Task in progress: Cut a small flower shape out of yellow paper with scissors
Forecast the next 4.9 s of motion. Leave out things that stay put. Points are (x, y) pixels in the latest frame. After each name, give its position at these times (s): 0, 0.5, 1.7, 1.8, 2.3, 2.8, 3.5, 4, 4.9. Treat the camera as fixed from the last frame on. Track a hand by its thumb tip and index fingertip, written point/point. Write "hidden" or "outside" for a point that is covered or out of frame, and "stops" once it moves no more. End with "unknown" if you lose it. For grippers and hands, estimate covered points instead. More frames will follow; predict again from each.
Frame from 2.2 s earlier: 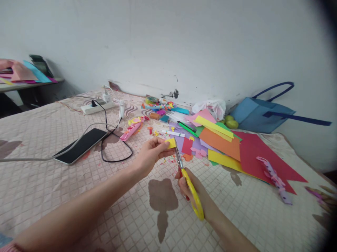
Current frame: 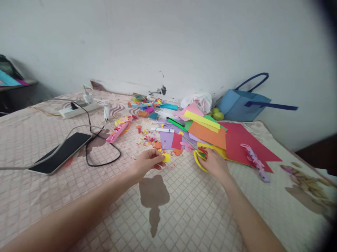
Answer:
small yellow paper piece: (166, 158) (171, 163) (171, 160) (172, 162) (179, 158) (172, 161) stops
left hand: (167, 157)/(162, 160) (171, 162)/(167, 165) (170, 159)/(165, 164) (171, 161)/(168, 164) (166, 159)/(166, 152) (167, 161)/(168, 162) (170, 166)/(170, 161) (171, 164)/(171, 162) (172, 164)/(168, 164)
right hand: (197, 155)/(202, 151) (179, 159)/(178, 159) (174, 163)/(174, 162) (173, 162)/(174, 165) (180, 158)/(181, 161) (174, 164)/(174, 164) (178, 164)/(175, 159) (175, 164)/(174, 162) (174, 164)/(174, 165)

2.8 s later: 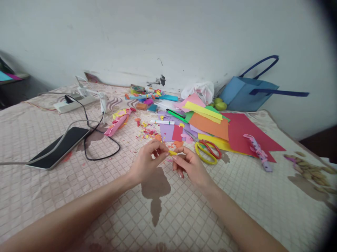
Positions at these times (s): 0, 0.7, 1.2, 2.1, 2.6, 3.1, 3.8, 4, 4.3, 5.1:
left hand: (167, 154)/(168, 154) (170, 159)/(170, 153) (171, 156)/(171, 154) (172, 156)/(168, 156) (172, 155)/(166, 154) (171, 155)/(167, 150) (171, 155)/(167, 150) (171, 156)/(167, 150) (173, 157)/(168, 151) (174, 161)/(168, 164)
right hand: (174, 156)/(175, 156) (178, 156)/(175, 151) (176, 156)/(174, 154) (174, 156)/(175, 157) (174, 156)/(176, 153) (174, 155)/(176, 153) (179, 151)/(174, 159) (174, 155)/(173, 159) (173, 155)/(174, 162) (175, 157)/(177, 163)

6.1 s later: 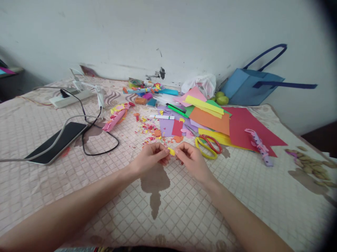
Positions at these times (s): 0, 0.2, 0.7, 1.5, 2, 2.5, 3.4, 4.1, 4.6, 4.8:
right hand: (175, 149)/(177, 156) (173, 152)/(175, 158) (173, 151)/(174, 158) (172, 151)/(174, 158) (175, 148)/(177, 152) (173, 153)/(174, 150) (172, 154)/(173, 151) stops

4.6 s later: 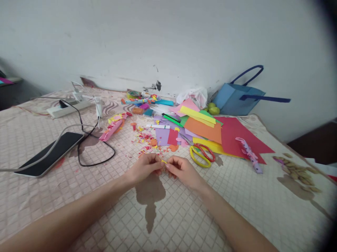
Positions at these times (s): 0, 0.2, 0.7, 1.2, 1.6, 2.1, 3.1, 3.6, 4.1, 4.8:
small yellow paper piece: (164, 162) (164, 163) (165, 165) (164, 159) (164, 163) (165, 162) (165, 164) (166, 139) (163, 133) (163, 133)
left hand: (167, 164)/(161, 169) (167, 164)/(162, 169) (165, 161)/(162, 167) (167, 164)/(163, 167) (167, 164)/(162, 169) (166, 159)/(162, 167) (166, 161)/(162, 166) (165, 138)/(163, 140) (163, 130)/(163, 130) (192, 142)/(194, 143)

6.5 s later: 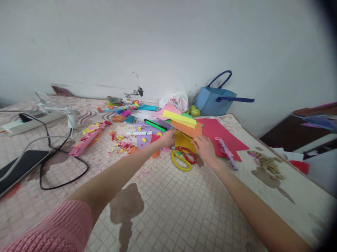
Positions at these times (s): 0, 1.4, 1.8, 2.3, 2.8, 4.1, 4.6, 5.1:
large yellow paper sheet: (184, 142) (157, 227) (135, 207) (115, 176) (122, 170) (124, 166) stops
left hand: (173, 137)/(180, 133) outside outside (116, 233)/(125, 226) (113, 213)/(119, 210) (94, 201)/(84, 214) (94, 203)/(83, 215) (93, 203)/(86, 197)
right hand: (194, 141)/(193, 144) (197, 198)/(183, 187) (164, 168)/(154, 159) (159, 147)/(150, 139) (155, 200)/(149, 198) (154, 180)/(156, 175) (154, 181)/(156, 173) (155, 182)/(155, 172)

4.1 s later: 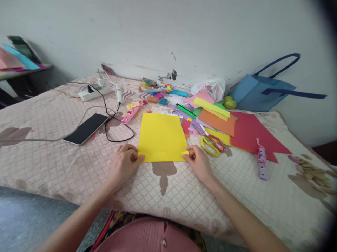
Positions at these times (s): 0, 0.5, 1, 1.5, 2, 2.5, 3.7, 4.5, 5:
left hand: (142, 156)/(136, 162) (142, 157)/(135, 162) (141, 157)/(136, 151) (141, 157)/(137, 150) (141, 156)/(138, 151) (140, 156)/(137, 159) (140, 155)/(138, 159) (140, 155)/(137, 154) (137, 158)/(159, 153)
right hand: (185, 155)/(186, 151) (185, 155)/(186, 149) (186, 156)/(186, 149) (187, 157)/(187, 151) (187, 159)/(191, 160) (188, 159)/(192, 164) (190, 161)/(193, 166) (192, 162)/(190, 153) (191, 164)/(172, 157)

